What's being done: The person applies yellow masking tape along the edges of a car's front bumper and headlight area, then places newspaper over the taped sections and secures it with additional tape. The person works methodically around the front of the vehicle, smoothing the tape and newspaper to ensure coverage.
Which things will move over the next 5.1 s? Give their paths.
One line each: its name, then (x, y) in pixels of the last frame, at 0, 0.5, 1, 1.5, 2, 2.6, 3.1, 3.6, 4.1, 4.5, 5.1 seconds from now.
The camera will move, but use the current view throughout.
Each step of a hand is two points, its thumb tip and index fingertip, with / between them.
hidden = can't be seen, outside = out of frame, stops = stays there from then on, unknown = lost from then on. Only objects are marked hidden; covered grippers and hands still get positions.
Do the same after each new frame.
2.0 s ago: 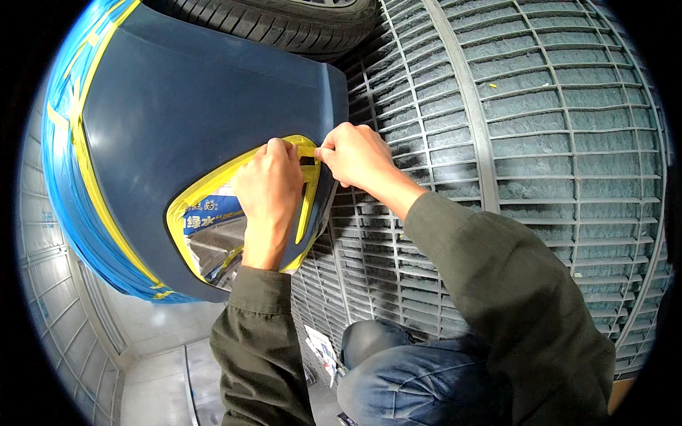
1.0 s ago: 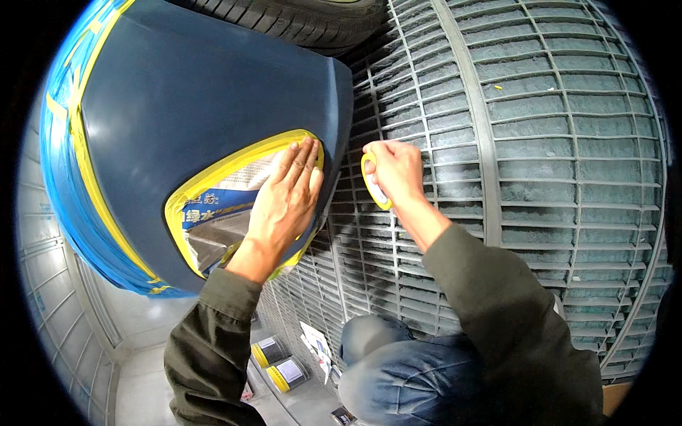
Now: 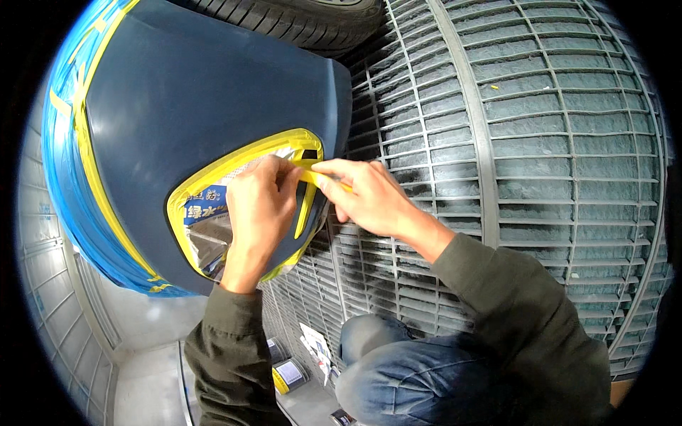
yellow masking tape roll: (339, 183) (359, 198) (376, 210) (390, 221) (338, 210) hidden hidden (387, 225) (403, 243) (400, 255) (403, 275)
left hand: (296, 170)/(288, 173) (293, 147)/(279, 149) (304, 195)/(300, 178) (309, 189)/(309, 173) (320, 207)/(310, 209) (299, 158)/(281, 162) (302, 203)/(306, 176) (310, 201)/(313, 181) (281, 210)/(281, 176) (305, 189)/(302, 153) (336, 199)/(327, 170)
right hand: (324, 183)/(321, 175) (321, 154)/(327, 158) (324, 151)/(332, 156) (382, 192)/(374, 198) (335, 215)/(328, 172) (320, 162)/(327, 165) (320, 161)/(325, 163) (383, 192)/(375, 198) (394, 217)/(387, 224) (391, 231)/(384, 238) (399, 251)/(391, 257)

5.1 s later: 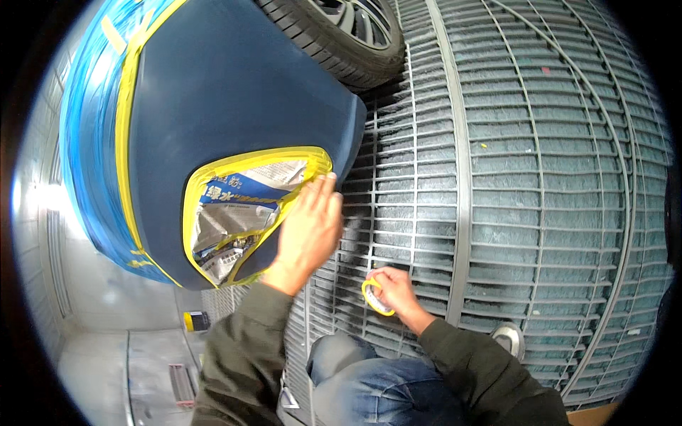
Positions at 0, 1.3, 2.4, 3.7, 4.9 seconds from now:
yellow masking tape roll: (377, 297) (403, 308) (402, 310) (384, 293) hidden
left hand: (334, 215)/(333, 188) (337, 229)/(320, 206) (304, 260)/(290, 241) (293, 256)/(287, 250) (303, 385)/(299, 386)
right hand: (377, 275)/(368, 279) (402, 286)/(395, 291) (402, 289)/(395, 294) (388, 289)/(378, 288) (405, 245)/(412, 242)

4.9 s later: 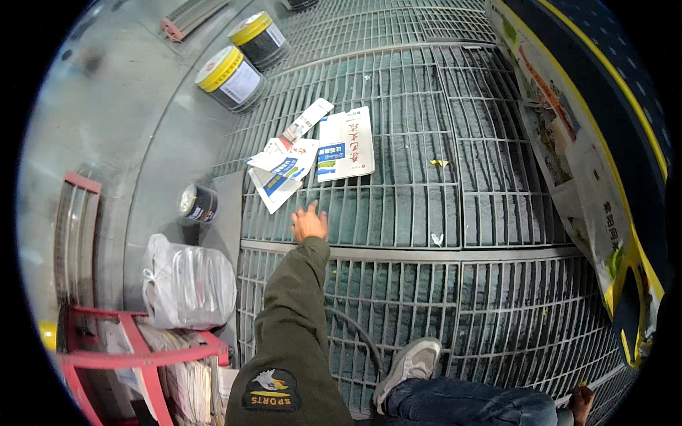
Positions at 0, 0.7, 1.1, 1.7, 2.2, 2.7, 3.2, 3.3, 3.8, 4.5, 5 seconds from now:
yellow masking tape roll: hidden hidden (593, 355) (550, 335) (571, 345) (582, 310) (583, 315) (585, 311) (582, 315) (576, 332) (575, 340)
newspaper sheet with green print: (280, 173) (279, 166) (338, 196) (564, 360) (570, 341) (588, 354) (592, 344) (589, 346) (589, 345) (599, 344) (600, 350)
left hand: (323, 215)/(315, 206) (308, 191)/(291, 183) (339, 234)/(334, 227) (510, 383)/(518, 383) (528, 362)/(534, 362) (596, 317)/(584, 313) (568, 327)/(568, 308) (570, 319)/(567, 303) (573, 311)/(569, 304) (572, 324)/(581, 305) (575, 327)/(579, 311)
right hand: (573, 392)/(570, 392) (578, 409)/(576, 407) (582, 362)/(579, 372) (550, 339)/(544, 344) (544, 335)/(550, 329) (574, 315)/(562, 315) (578, 312)/(565, 318) (582, 309)/(567, 314) (575, 315)/(564, 315) (585, 315)/(570, 313) (588, 316)/(569, 321)

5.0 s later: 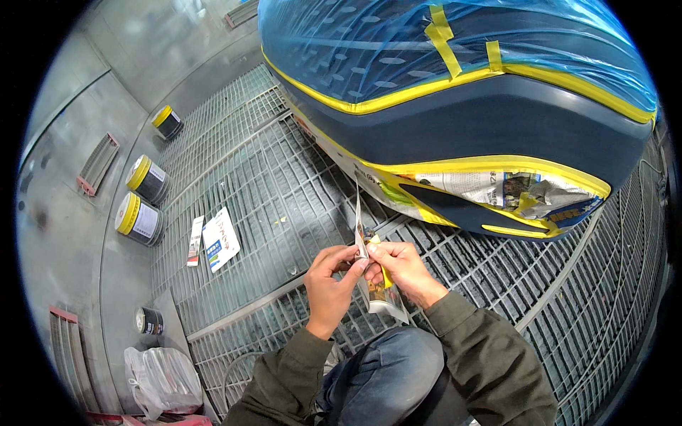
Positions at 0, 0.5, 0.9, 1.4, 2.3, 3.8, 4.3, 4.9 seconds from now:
yellow masking tape roll: (383, 269) (383, 264) (380, 257) (387, 254) (321, 275) (129, 281) hidden hidden
newspaper sheet with green print: (368, 259) (370, 271) (369, 270) (357, 254) (190, 206) (112, 134) (107, 140) hidden
left hand: (360, 261)/(355, 249) (352, 256)/(350, 256) (352, 255)/(357, 262) (319, 252)/(323, 255) (127, 208)/(133, 214) (40, 156)/(49, 144) unknown
right hand: (371, 246)/(360, 260) (365, 254)/(359, 261) (361, 259)/(357, 267) (373, 259)/(376, 261) (265, 332)/(274, 302) (91, 347)/(103, 322) (52, 193)/(65, 222) unknown

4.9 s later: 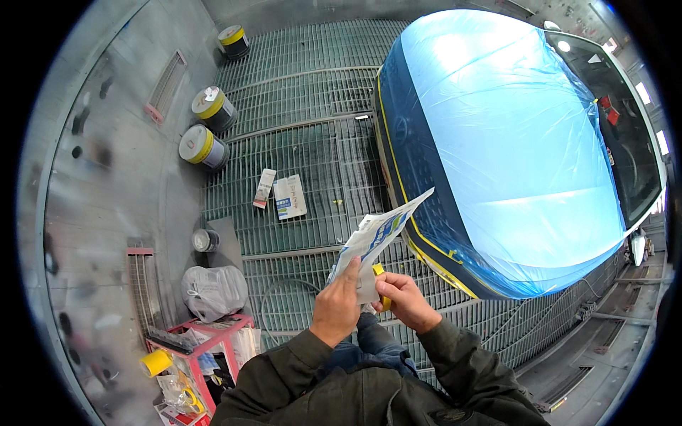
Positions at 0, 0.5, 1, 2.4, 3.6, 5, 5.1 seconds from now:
yellow masking tape roll: (382, 286) (383, 272) (387, 268) (439, 250) (506, 301) (417, 287) (417, 288)
newspaper sheet with green print: (371, 241) (357, 250) (361, 260) (316, 253) (379, 284) (328, 289) (329, 289)
left hand: (353, 292)/(354, 256) (350, 292)/(342, 253) (354, 298)/(350, 280) (230, 273)/(233, 267) (337, 286)/(336, 278) (296, 302)/(299, 295) (296, 303)/(299, 296)
right hand: (380, 283)/(369, 289) (365, 300)/(361, 291) (360, 291)/(357, 287) (440, 240)/(435, 244) (445, 325)/(462, 307) (390, 313)/(383, 303) (389, 314)/(383, 305)

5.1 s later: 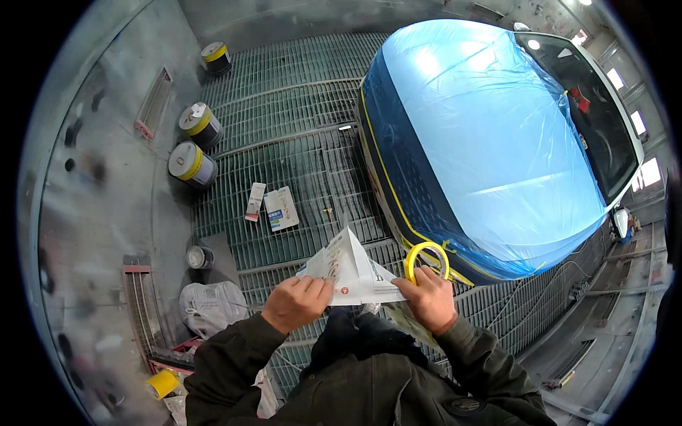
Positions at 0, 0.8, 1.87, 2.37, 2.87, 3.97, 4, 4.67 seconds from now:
yellow masking tape roll: (427, 264) hidden hidden (482, 399) (466, 404) outside outside hidden
newspaper sheet with green print: (350, 275) (430, 292) (463, 339) (452, 356) (452, 364) (535, 410) (535, 412) hidden
newspaper sheet with orange and blue print: hidden (286, 275) (267, 217) (255, 230) (284, 220) hidden hidden hidden
left hand: (320, 292)/(323, 284) (230, 251)/(229, 255) (225, 261)/(227, 270) (217, 241)/(221, 248) (328, 270)/(328, 259) (535, 396)/(537, 400) (535, 396)/(537, 399) unknown
right hand: (406, 292)/(399, 284) (480, 273)/(476, 278) (515, 359)/(513, 364) (501, 375)/(494, 378) (489, 392)/(484, 387) (533, 421)/(540, 420) (535, 424)/(541, 424) unknown

